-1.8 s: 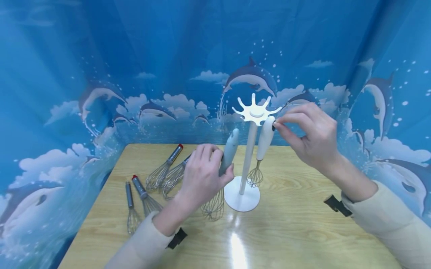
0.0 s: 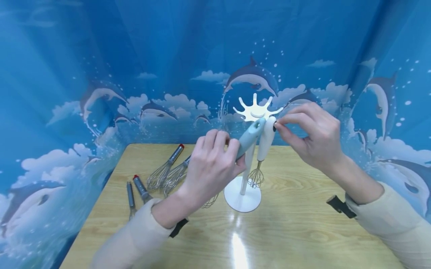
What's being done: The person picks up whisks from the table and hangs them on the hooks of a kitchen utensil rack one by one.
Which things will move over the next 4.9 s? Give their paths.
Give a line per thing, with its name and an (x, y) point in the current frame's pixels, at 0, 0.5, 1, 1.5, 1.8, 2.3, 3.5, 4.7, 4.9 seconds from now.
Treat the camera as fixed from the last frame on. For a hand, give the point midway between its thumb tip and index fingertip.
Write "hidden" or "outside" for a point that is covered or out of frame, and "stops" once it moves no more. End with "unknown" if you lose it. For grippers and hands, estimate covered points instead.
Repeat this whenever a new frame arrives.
whisk with light blue handle: (237, 153) (236, 145) (236, 144) (236, 146) (236, 150) (238, 155) (246, 158) (250, 159) (251, 160)
left hand: (235, 150) (229, 146) (227, 142) (231, 145) (234, 147) (238, 151) (248, 153) (250, 155) (245, 155)

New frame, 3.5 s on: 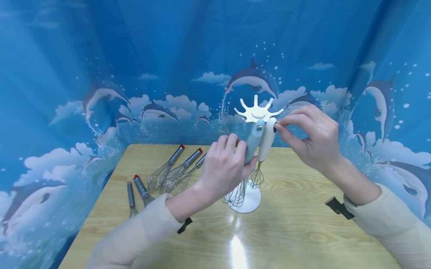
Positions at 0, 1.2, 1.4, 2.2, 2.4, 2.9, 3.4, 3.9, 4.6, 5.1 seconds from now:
left hand: (249, 154) (251, 156) (246, 156) (225, 152) (223, 150) (214, 146) (209, 145) (207, 147) (208, 152) (207, 155)

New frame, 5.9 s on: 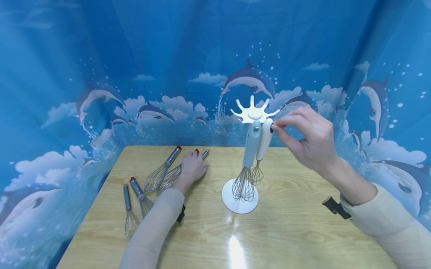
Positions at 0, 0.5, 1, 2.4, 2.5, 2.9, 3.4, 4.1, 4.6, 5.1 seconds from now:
steel whisk with hanging loop: (197, 164) (196, 168) (196, 170) (197, 173) (197, 173) (198, 174) (199, 174) (200, 172) (200, 170) (202, 168)
left hand: (203, 161) (203, 162) (207, 163) (208, 166) (208, 166) (208, 168) (210, 167) (210, 163) (210, 161) (211, 160)

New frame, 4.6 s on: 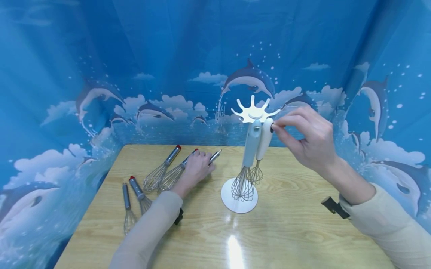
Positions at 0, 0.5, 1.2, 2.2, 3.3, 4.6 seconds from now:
steel whisk with hanging loop: (200, 170) (201, 167) (204, 164) (201, 159) (205, 155) (213, 156)
left hand: (210, 161) (210, 159) (210, 157) (208, 150) (213, 142) (221, 142)

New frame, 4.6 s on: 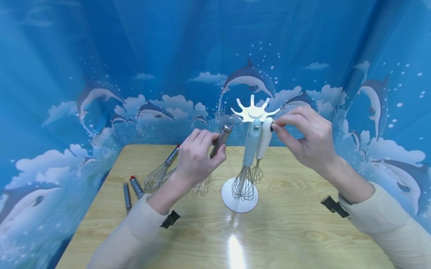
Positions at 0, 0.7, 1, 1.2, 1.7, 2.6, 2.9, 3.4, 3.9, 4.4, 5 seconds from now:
steel whisk with hanging loop: (213, 155) (213, 158) (215, 157) (215, 157) (218, 159) (223, 158) (226, 157) (230, 157) (232, 157) (235, 158) (236, 158)
left hand: (221, 142) (224, 143) (226, 143) (227, 143) (230, 144) (233, 146) (235, 146) (237, 146) stops

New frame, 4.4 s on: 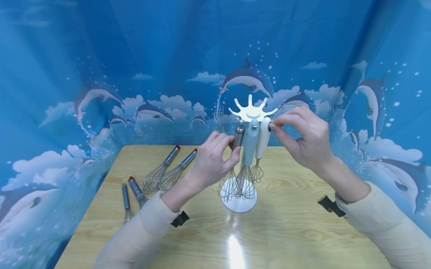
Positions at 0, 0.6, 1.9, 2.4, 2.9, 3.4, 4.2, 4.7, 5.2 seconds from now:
left hand: (238, 146) (239, 146) (209, 134) (202, 134) (195, 139) (192, 144) (193, 152) (191, 154) (190, 156)

